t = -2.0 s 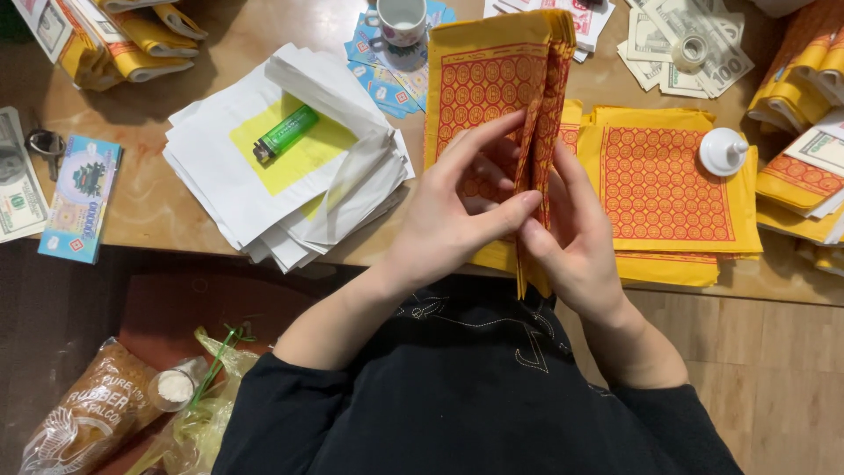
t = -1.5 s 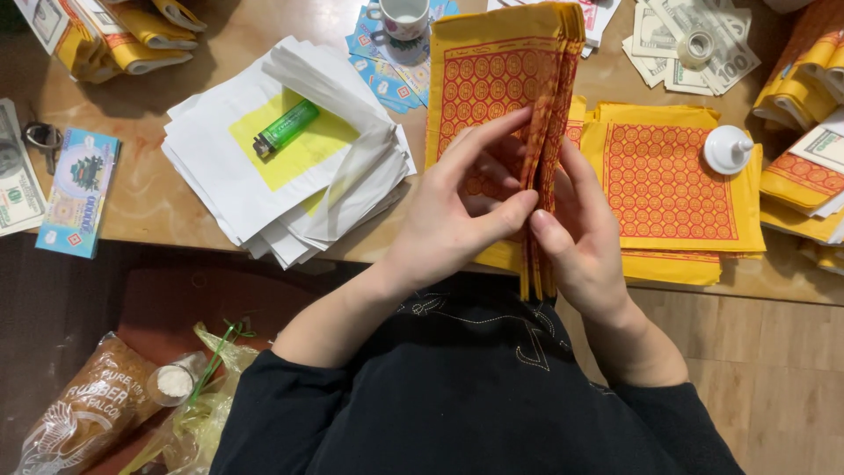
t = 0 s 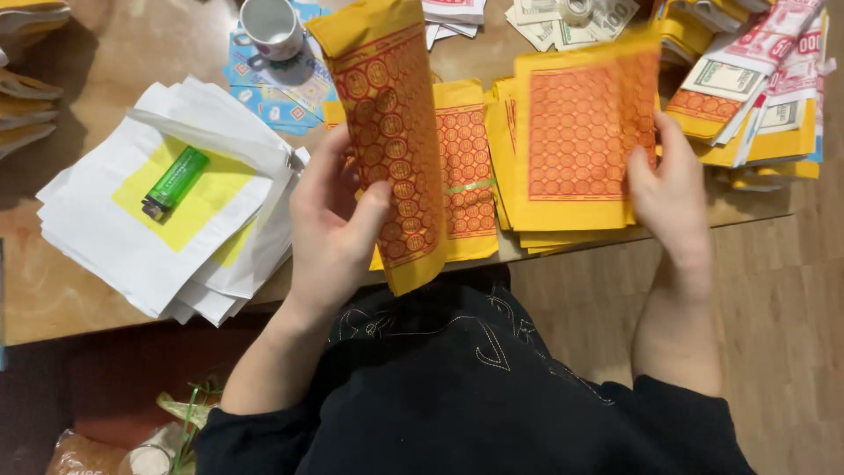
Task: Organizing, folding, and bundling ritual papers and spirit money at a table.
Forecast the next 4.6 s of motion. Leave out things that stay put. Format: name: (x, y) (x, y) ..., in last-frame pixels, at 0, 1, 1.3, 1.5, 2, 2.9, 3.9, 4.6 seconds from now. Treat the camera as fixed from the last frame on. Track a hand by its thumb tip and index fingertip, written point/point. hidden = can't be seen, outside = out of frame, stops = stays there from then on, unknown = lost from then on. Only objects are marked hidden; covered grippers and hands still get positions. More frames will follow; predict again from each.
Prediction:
white ceramic lid: hidden hidden (743, 104) (807, 110) (642, 99) (603, 119) stops
yellow and red joss paper stack: (389, 139) (531, 105) (712, 45) (644, 119) (598, 154) (569, 165) stops
yellow and red joss paper stack: (455, 169) (455, 169) (455, 169) (455, 169) (455, 169) (455, 169) (424, 175) (418, 176)
thin sheaf of yellow and red joss paper: (583, 135) (617, 143) (617, 143) (617, 143) hidden hidden hidden hidden
left hand: (383, 187)/(367, 120) (493, 146)/(522, 79) (608, 110)/(693, 50) (627, 178)/(637, 153) (616, 240)/(632, 200) (410, 265)/(423, 233) (366, 198)/(383, 197) (382, 230)/(373, 190)
right hand: (642, 145)/(652, 108) (651, 110)/(653, 84) (743, 117)/(760, 100) (805, 142)/(826, 123) (655, 104)/(664, 88) (519, 219)/(502, 195) (514, 208)/(495, 192) (501, 195)/(499, 182)

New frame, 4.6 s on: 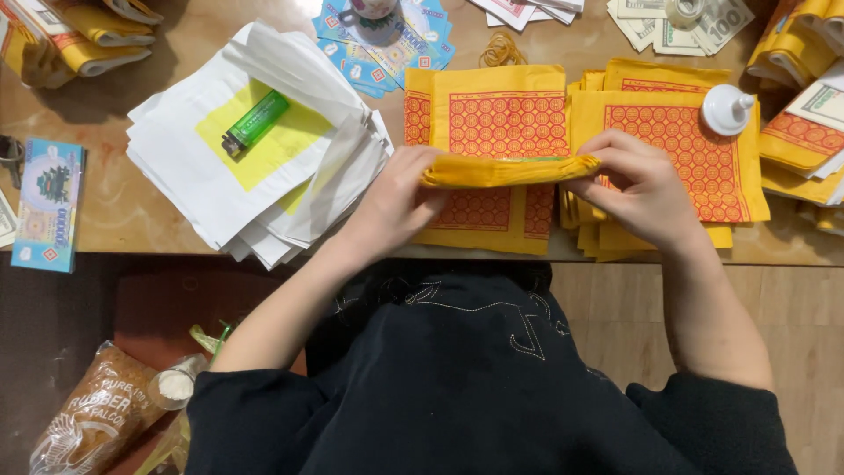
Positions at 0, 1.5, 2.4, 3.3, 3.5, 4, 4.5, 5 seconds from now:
yellow and red joss paper stack: (504, 148) (530, 87) (509, 140) (511, 136) (511, 136) (508, 136) stops
left hand: (442, 200)/(442, 159) (568, 185)/(510, 69) (529, 164)/(491, 53) (526, 163)/(490, 52) (522, 162)/(491, 55) (522, 161)/(481, 56) (523, 160)/(473, 52) (519, 157)/(475, 52)
right hand: (571, 186)/(573, 172) (523, 152)/(521, 106) (531, 164)/(528, 96) (543, 166)/(524, 94) (545, 164)/(526, 92) (539, 163)/(522, 95) (528, 168)/(511, 100) (525, 171)/(515, 98)

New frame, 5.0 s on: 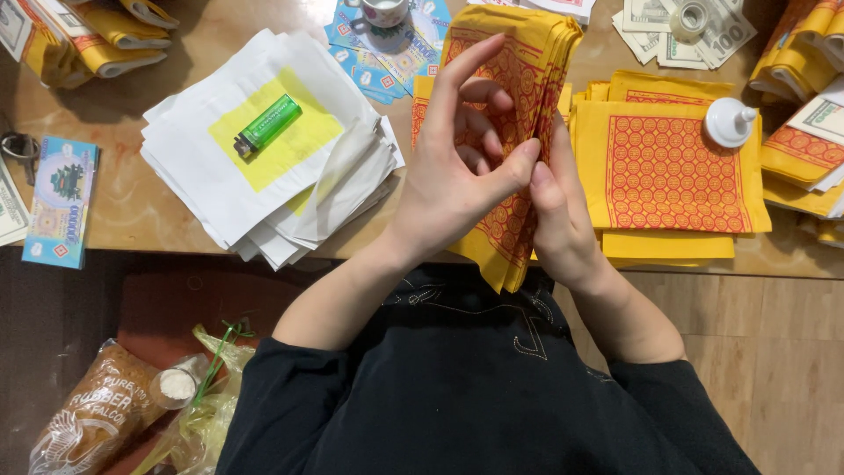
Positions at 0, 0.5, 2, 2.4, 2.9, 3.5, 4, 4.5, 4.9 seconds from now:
white ceramic lid: (729, 121) (729, 121) (729, 121) (764, 121) (810, 120) outside (785, 145) (735, 133) (735, 133)
yellow and red joss paper stack: (517, 132) (516, 130) (522, 76) (515, 105) (563, 133) (808, 91) (690, 166) (677, 166) (677, 166)
thin sheaf of yellow and red joss paper: hidden hidden hidden outside (752, 168) (788, 194) hidden hidden hidden
left hand: (531, 155)/(491, 51) (529, 155)/(493, 53) (520, 153)/(521, 68) (481, 112)/(478, 56) (543, 103)/(568, 47) (744, 145)/(842, 96) (717, 247)/(750, 225) (479, 253)/(507, 218) (481, 237)/(476, 226)
right hand: (537, 168)/(527, 98) (536, 168)/(532, 96) (520, 158)/(561, 77) (813, 107)/outside (778, 143)/(791, 122) outside (801, 156)/(817, 146) (759, 130)/(791, 103) (589, 235)/(574, 201)

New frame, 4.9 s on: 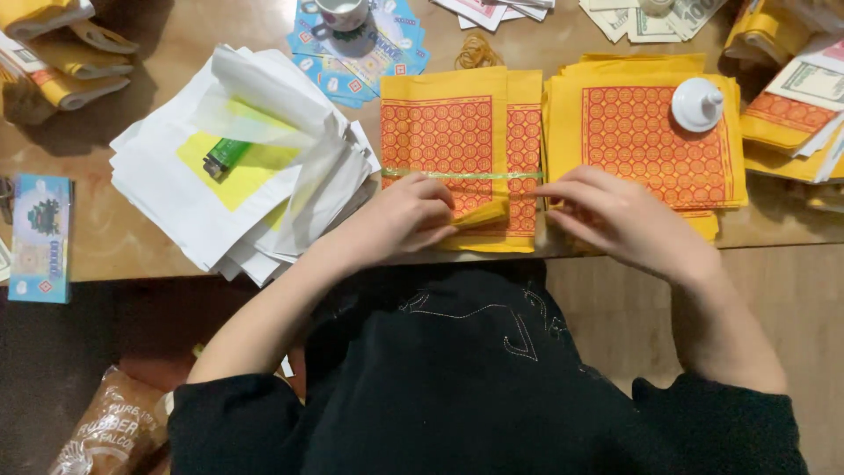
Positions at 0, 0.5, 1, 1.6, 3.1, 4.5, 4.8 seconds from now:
yellow and red joss paper stack: (443, 156) (474, 236) (422, 142) (450, 107) stops
left hand: (451, 234)/(445, 223) (408, 279)/(419, 233) (436, 151)/(423, 98) (485, 177)/(453, 76) (486, 185)/(459, 77) (482, 187)/(462, 82) (475, 180)/(460, 86)
right hand: (555, 223)/(537, 190) (521, 248)/(528, 209) (477, 203)/(493, 114) (484, 200)/(505, 97) (497, 199)/(504, 98) (506, 196)/(504, 96) (499, 199)/(506, 97)

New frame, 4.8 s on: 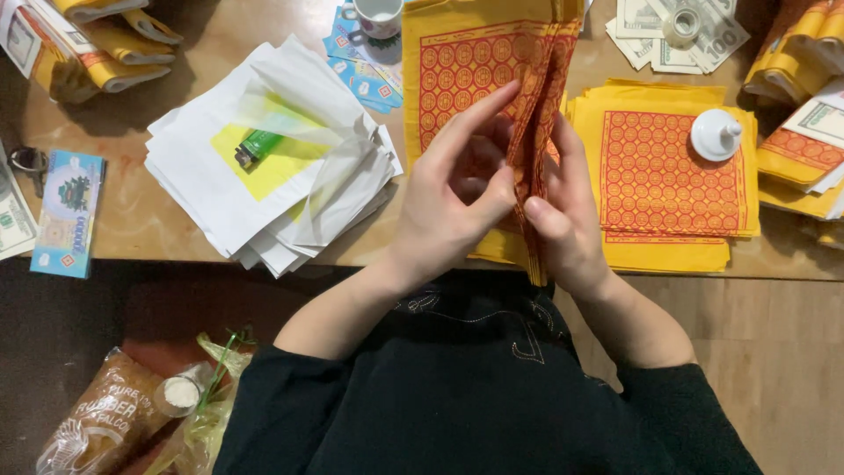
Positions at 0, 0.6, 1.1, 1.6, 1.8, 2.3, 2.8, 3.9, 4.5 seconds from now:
white ceramic lid: (716, 135) (716, 135) (744, 131) (764, 128) outside (707, 161) (699, 151) stops
yellow and red joss paper stack: (498, 108) (528, 106) (616, 175) (631, 184) (666, 173) (665, 164) stops
yellow and red joss paper stack: (519, 154) (519, 154) (519, 154) (519, 154) (519, 154) (519, 154) (519, 154) (503, 160) (500, 162)
green plastic ribbon: (518, 198) (518, 198) (518, 198) (518, 198) (518, 198) (518, 198) (518, 198) (518, 198) (495, 178)
thin sheaf of yellow and red joss paper: hidden (614, 141) (699, 183) (705, 105) hidden hidden hidden hidden hidden
left hand: (514, 180)/(508, 90) (524, 174)/(547, 94) (600, 121)/(611, 132) (664, 131)/(648, 149) (731, 110)/(707, 119) (679, 108)/(716, 67) (501, 249)/(518, 224) (482, 226)/(489, 192) (484, 242)/(498, 200)
right hand: (535, 200)/(546, 105) (650, 178)/(649, 136) (755, 174)/(758, 147) (785, 133)/(792, 117) outside (724, 159)/(744, 137) (598, 246)/(595, 243) (539, 245)/(533, 220) (526, 209)/(512, 193)

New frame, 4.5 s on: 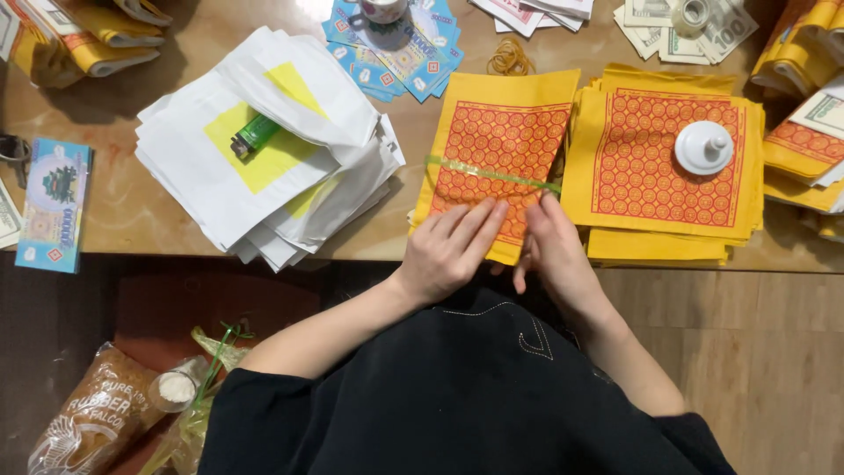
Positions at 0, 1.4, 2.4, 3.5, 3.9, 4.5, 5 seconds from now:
yellow and red joss paper stack: (498, 158) (534, 200) (529, 142) (544, 136) (536, 110) (558, 84) (596, 162)
thin sheaf of yellow and red joss paper: hidden hidden hidden hidden hidden (654, 164) (708, 175)
left hand: (482, 242)/(497, 200) (133, 442)/(102, 376) (553, 192)/(543, 87) (549, 196)/(545, 75) (542, 181)/(550, 109) (555, 117)/(569, 85) (597, 138)/(612, 133)
right hand: (525, 209)/(511, 191) (586, 221)/(581, 200) (517, 246)/(578, 87) (546, 226)/(592, 88) (506, 218)/(578, 92) (727, 144)/(745, 110) (753, 138)/(762, 120)

